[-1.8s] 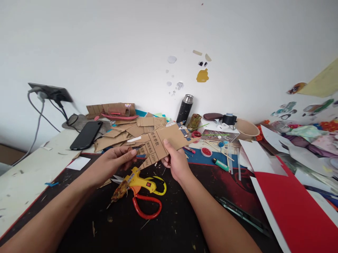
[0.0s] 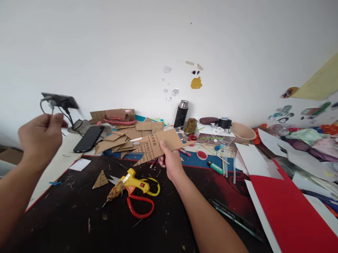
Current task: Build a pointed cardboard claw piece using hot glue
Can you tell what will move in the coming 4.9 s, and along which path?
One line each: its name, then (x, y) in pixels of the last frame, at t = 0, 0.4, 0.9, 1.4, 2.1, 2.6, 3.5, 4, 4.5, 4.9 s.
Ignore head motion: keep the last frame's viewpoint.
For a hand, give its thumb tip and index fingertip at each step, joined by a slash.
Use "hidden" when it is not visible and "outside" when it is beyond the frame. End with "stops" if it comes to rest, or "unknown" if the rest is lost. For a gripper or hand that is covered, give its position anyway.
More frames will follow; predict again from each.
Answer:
left hand: (65, 118)/(68, 122) (130, 143)/(131, 149) (138, 151)/(132, 163) (138, 151)/(132, 164) (132, 148)/(130, 161) (136, 151)/(130, 164) (131, 148)/(131, 153) (133, 154)/(131, 157) (130, 153)/(131, 156) (130, 152)/(133, 152)

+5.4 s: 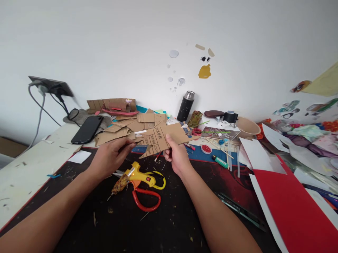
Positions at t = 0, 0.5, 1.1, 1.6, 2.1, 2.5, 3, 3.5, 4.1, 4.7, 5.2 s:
left hand: (135, 144)/(132, 149) (136, 138)/(134, 154) (141, 143)/(134, 155) (135, 138)/(131, 153) (140, 145)/(132, 156) (140, 143)/(131, 155) (134, 138)/(129, 151) (140, 144)/(132, 156) (139, 143)/(131, 155) (136, 139)/(131, 152) (139, 142)/(130, 155)

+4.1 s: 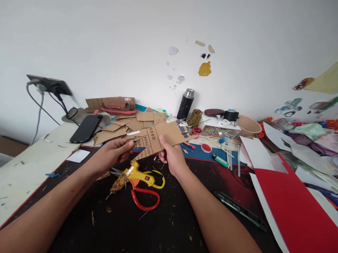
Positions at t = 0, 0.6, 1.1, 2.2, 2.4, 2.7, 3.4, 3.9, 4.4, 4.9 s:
left hand: (138, 141)/(129, 154) (135, 137)/(130, 151) (138, 141)/(129, 154) (135, 145)/(133, 150) (133, 144)/(133, 148) (133, 143)/(133, 145) (134, 145)/(134, 148) (131, 141)/(130, 145) (137, 142)/(132, 153) (137, 140)/(128, 151)

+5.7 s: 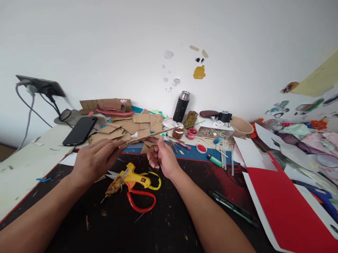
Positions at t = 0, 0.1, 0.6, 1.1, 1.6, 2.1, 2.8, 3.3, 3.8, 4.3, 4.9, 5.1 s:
spiky cardboard claw piece: (145, 138) (148, 137) (150, 135) (144, 138) (122, 124) (120, 123) (121, 128) (112, 126) (115, 126) (110, 135) (100, 130) (98, 131)
left hand: (122, 145)/(125, 146) (124, 148)/(129, 146) (117, 159)/(129, 143) (120, 134)/(128, 144) (126, 137)/(124, 139) (130, 140)/(126, 139) (126, 138)/(122, 141) (126, 137)/(123, 139) (126, 144)/(131, 137) (110, 140)/(124, 125) (99, 127)/(115, 125) (95, 124)/(113, 127)
right hand: (160, 135)/(146, 146) (162, 134)/(149, 150) (156, 135)/(156, 148) (152, 137)/(155, 153) (155, 136)/(148, 151) (149, 140)/(142, 152) (144, 144)/(143, 155) (144, 143)/(141, 155) (139, 149)/(139, 160) (138, 150)/(139, 163) (144, 144)/(142, 157) (144, 143)/(143, 154)

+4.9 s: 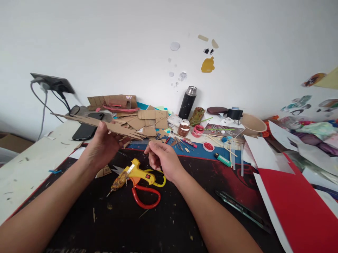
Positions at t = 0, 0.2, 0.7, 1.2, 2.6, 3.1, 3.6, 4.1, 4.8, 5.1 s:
spiky cardboard claw piece: (106, 125) (104, 126) (108, 128) (111, 130) (111, 129) (112, 129) (113, 129) (110, 129) (99, 124) (90, 123)
left hand: (104, 121)/(121, 121) (101, 119)/(118, 122) (110, 120)/(126, 123) (115, 123)/(129, 127) (115, 123)/(130, 127) (117, 123)/(131, 127) (118, 124)/(133, 126) (115, 122)/(128, 126) (102, 116)/(115, 123) (94, 113)/(105, 124)
right hand: (149, 140)/(147, 154) (149, 139)/(148, 150) (146, 143)/(150, 146) (143, 147)/(144, 146) (143, 147)/(143, 146) (145, 146)/(144, 148) (147, 144)/(146, 147) (146, 143)/(146, 147) (144, 144)/(145, 152) (125, 173)/(141, 170)

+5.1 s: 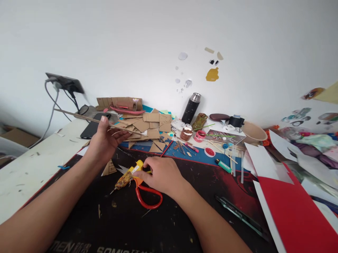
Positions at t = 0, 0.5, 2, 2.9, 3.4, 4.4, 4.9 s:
yellow hot glue gun: (135, 173) (135, 172) (161, 145) (154, 150) (154, 152) (155, 152) (162, 144)
left hand: (106, 115)/(113, 124) (103, 114)/(111, 124) (104, 118)/(120, 124) (107, 118)/(121, 126) (110, 118)/(123, 126) (111, 119)/(124, 126) (100, 115)/(117, 124)
right hand: (130, 173)/(144, 171) (133, 181)/(144, 176) (163, 141)/(152, 155) (158, 146)/(146, 162) (156, 145)/(139, 164) (158, 143)/(143, 163) (164, 139)/(151, 153)

